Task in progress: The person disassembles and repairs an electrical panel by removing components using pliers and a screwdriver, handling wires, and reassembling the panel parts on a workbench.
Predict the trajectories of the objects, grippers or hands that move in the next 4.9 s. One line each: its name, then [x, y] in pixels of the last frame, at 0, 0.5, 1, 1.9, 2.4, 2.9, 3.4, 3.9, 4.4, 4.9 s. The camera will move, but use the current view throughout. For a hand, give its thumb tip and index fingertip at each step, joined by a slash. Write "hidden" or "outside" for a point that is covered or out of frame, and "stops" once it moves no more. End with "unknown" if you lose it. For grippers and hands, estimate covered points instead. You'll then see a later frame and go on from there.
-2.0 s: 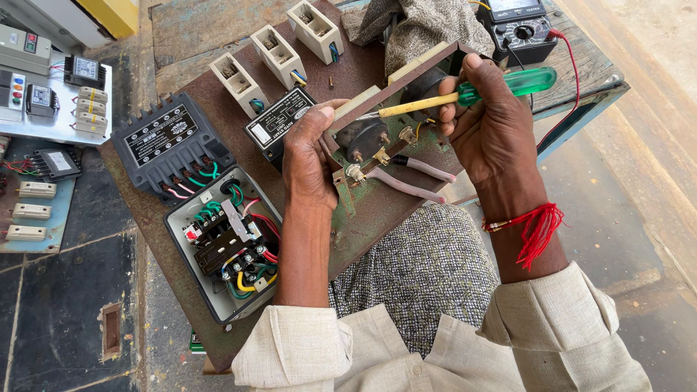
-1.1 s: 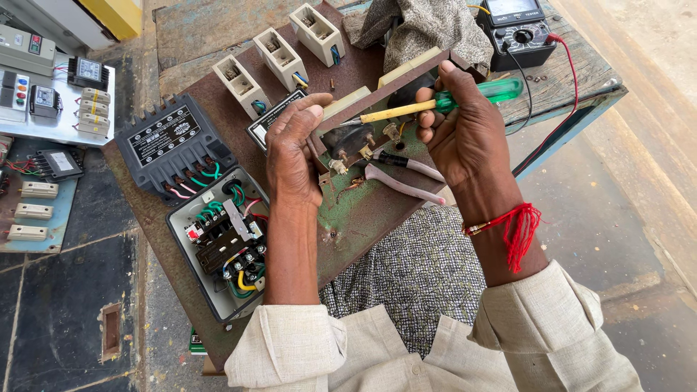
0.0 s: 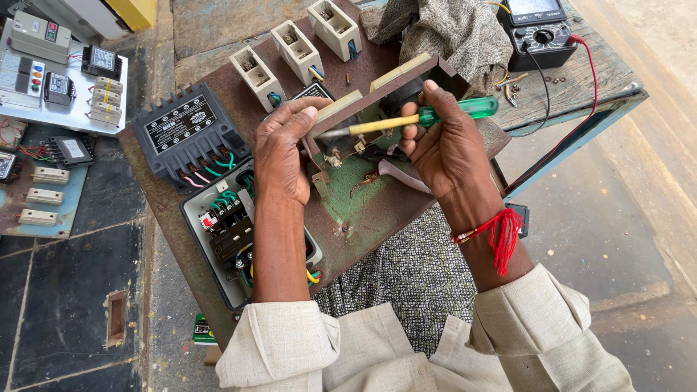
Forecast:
green-handled screwdriver with yellow shaft: [414, 119] [424, 111] [416, 117] [474, 120] [582, 120] [570, 123] [572, 114] [552, 93] [434, 84] [418, 94]
rusty green metal meter panel with indicator lamps: [377, 113] [376, 114] [379, 113] [369, 112] [366, 119] [366, 115] [366, 115] [369, 119] [346, 118] [344, 119]
square cream analog meter with round black back: [340, 124] [338, 125] [341, 125] [331, 125] [331, 130] [330, 127] [331, 127] [334, 131] [315, 135] [315, 139]
left hand: [313, 110]/[322, 103] [309, 106]/[319, 102] [312, 111]/[322, 104] [296, 107]/[305, 100] [302, 109]/[308, 104] [300, 105]/[307, 104] [302, 105]/[309, 105] [302, 108]/[309, 107] [281, 119]/[281, 117] [278, 119]/[283, 119]
right hand: [434, 84]/[426, 98] [447, 78]/[435, 91] [442, 81]/[430, 91] [514, 88]/[501, 99] [628, 103]/[608, 114] [603, 104]/[592, 113] [605, 94]/[593, 106] [549, 38]/[558, 56] [438, 49]/[432, 64] [383, 118]/[416, 72]

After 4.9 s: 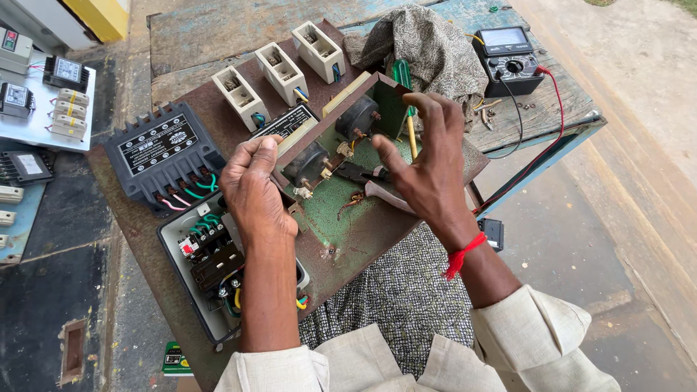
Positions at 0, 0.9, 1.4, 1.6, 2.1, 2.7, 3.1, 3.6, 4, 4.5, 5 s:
green-handled screwdriver with yellow shaft: [409, 118] [399, 117] [399, 117] [399, 117] [399, 117] [399, 117] [399, 117] [399, 117] [399, 117] [414, 154] [406, 163]
rusty green metal meter panel with indicator lamps: [335, 139] [326, 133] [327, 133] [325, 133] [323, 132] [320, 128] [320, 130] [314, 139] [301, 135] [308, 139] [331, 145]
square cream analog meter with round black back: [306, 159] [293, 148] [294, 148] [294, 150] [294, 151] [293, 150] [293, 152] [285, 154] [275, 155] [282, 161] [303, 166]
left hand: [269, 138]/[274, 138] [305, 173]/[245, 136] [298, 176]/[246, 139] [296, 180]/[243, 129] [295, 175]/[250, 131] [299, 177]/[262, 136] [298, 178]/[259, 136] [289, 175]/[248, 140] [281, 174]/[233, 146] [277, 190]/[236, 153] [299, 193]/[262, 151]
right hand: [375, 140]/[408, 97] [323, 168]/[295, 103] [322, 170]/[293, 102] [322, 168]/[291, 107] [303, 162]/[290, 109] [303, 164]/[302, 111] [305, 158]/[302, 115] [388, 157]/[404, 136] [372, 202]/[391, 172] [419, 172]/[428, 134] [417, 164]/[399, 164]

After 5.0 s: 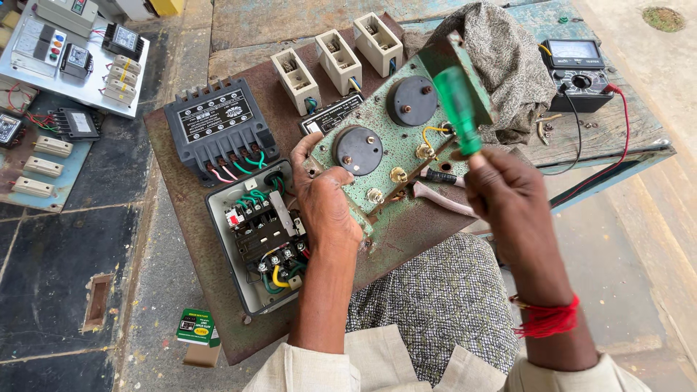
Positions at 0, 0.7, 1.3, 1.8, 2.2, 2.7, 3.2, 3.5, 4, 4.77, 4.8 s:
green-handled screwdriver with yellow shaft: [475, 158] [471, 163] [462, 162] [447, 185] [450, 185] [500, 122] [450, 88] [403, 87] [419, 94] [470, 93] [471, 93]
rusty green metal meter panel with indicator lamps: [388, 133] [394, 145] [393, 147] [391, 153] [390, 156] [397, 154] [403, 159] [406, 161] [397, 163] [411, 166] [411, 167]
square cream analog meter with round black back: [357, 150] [365, 157] [363, 160] [361, 167] [359, 172] [369, 178] [376, 172] [378, 173] [376, 172] [386, 175] [385, 176]
left hand: [349, 176]/[319, 131] [357, 164]/[336, 133] [351, 160]/[354, 129] [350, 153]/[352, 120] [352, 159]/[370, 126] [373, 187]/[388, 140] [380, 199]/[395, 151] [384, 202]/[398, 145] [382, 202]/[396, 148] [388, 206]/[404, 159] [390, 207]/[405, 159]
right hand: [475, 164]/[455, 161] [449, 161]/[455, 148] [444, 163]/[449, 154] [454, 176]/[449, 172] [457, 175]/[448, 173] [531, 67]/[498, 113] [454, 41]/[455, 82] [406, 47]/[434, 89] [429, 24]/[439, 81] [488, 31]/[495, 87] [491, 31]/[498, 87]

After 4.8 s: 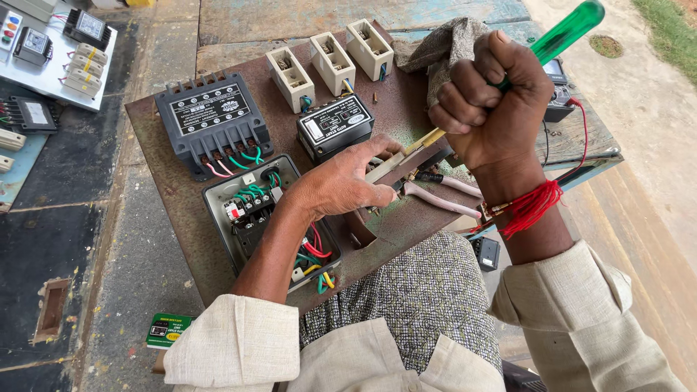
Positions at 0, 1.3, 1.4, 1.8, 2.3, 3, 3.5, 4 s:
green-handled screwdriver with yellow shaft: [490, 89] [569, 138] [555, 141] [538, 166] [544, 201] [530, 238] [498, 240] [483, 245]
rusty green metal meter panel with indicator lamps: [412, 161] [408, 146] [405, 150] [405, 151] [406, 154] [411, 158] stops
square cream analog meter with round black back: [387, 169] [406, 174] [408, 179] [410, 187] [406, 185] [406, 188] [407, 186] [412, 185]
left hand: [392, 198]/[404, 155] [418, 212]/[402, 134] [415, 214]/[399, 141] [413, 221]/[408, 151] [413, 212]/[398, 151] [411, 216]/[400, 157] [411, 213]/[399, 157] [414, 213]/[408, 148]
right hand: [504, 35]/[504, 88] [628, 102]/[566, 132] [606, 105]/[554, 132] [557, 128]/[531, 152] [538, 180]/[547, 190] [518, 221]/[532, 227] [510, 234]/[496, 235] [502, 239]/[465, 237]

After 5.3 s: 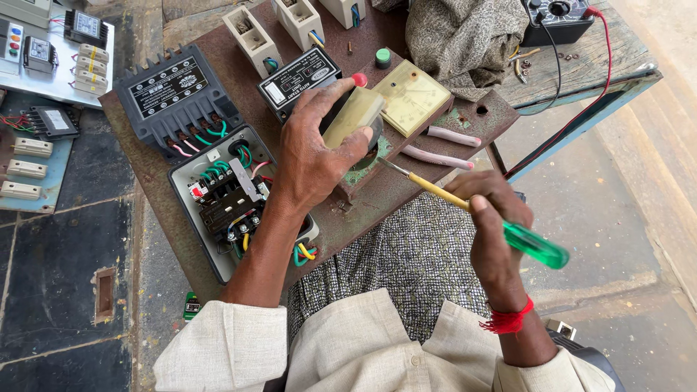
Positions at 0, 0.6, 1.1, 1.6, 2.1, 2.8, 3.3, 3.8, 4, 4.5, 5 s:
green-handled screwdriver with yellow shaft: [470, 208] [488, 165] [555, 113] outside outside outside [559, 74] [492, 125] [487, 117] [461, 105] [389, 107]
rusty green metal meter panel with indicator lamps: [383, 122] [383, 122] [383, 122] [383, 122] [383, 122] [383, 122] [358, 111] [357, 121] stops
square cream analog meter with round black back: [354, 120] [448, 141] [513, 70] outside outside stops
left hand: [366, 135]/[353, 79] [459, 161]/[461, 70] [497, 134]/[488, 43] [430, 154]/[416, 85] [436, 158]/[421, 84] [425, 145]/[401, 87] [350, 197]/[336, 162] [356, 206]/[343, 179] [366, 204]/[349, 176] [377, 181]/[367, 173] [383, 175]/[365, 174]
right hand: [475, 194]/[455, 199] [458, 132]/[446, 125] [546, 64]/[533, 62] outside outside outside [689, 5]/[590, 52] [583, 63]/[507, 103] [572, 49]/[498, 92] [518, 24]/[458, 66] [496, 47]/[384, 113]

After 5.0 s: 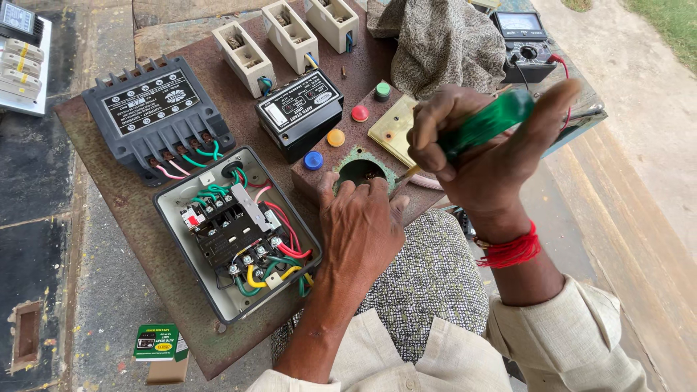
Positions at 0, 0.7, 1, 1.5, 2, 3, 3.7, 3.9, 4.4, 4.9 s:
green-handled screwdriver with yellow shaft: [452, 144] [438, 134] [464, 136] [460, 150] [439, 147] [436, 145] [450, 158] [439, 120] [503, 135] [485, 168]
left hand: [401, 200]/[382, 198] [399, 198]/[385, 201] [395, 199]/[382, 202] [392, 199]/[381, 203] [396, 194]/[383, 203] [398, 196]/[383, 201] [394, 198]/[382, 202] [396, 199]/[381, 204] [394, 208]/[381, 208] [351, 239]/[338, 197]
right hand: [586, 108]/[433, 146] [496, 56]/[455, 128] [546, 87]/[482, 110] [538, 70]/[503, 119] [465, 85]/[465, 140] [487, 90]/[470, 137] [500, 103]/[476, 160] [497, 33]/[464, 106] [653, 65]/[550, 136] [636, 99]/[539, 167]

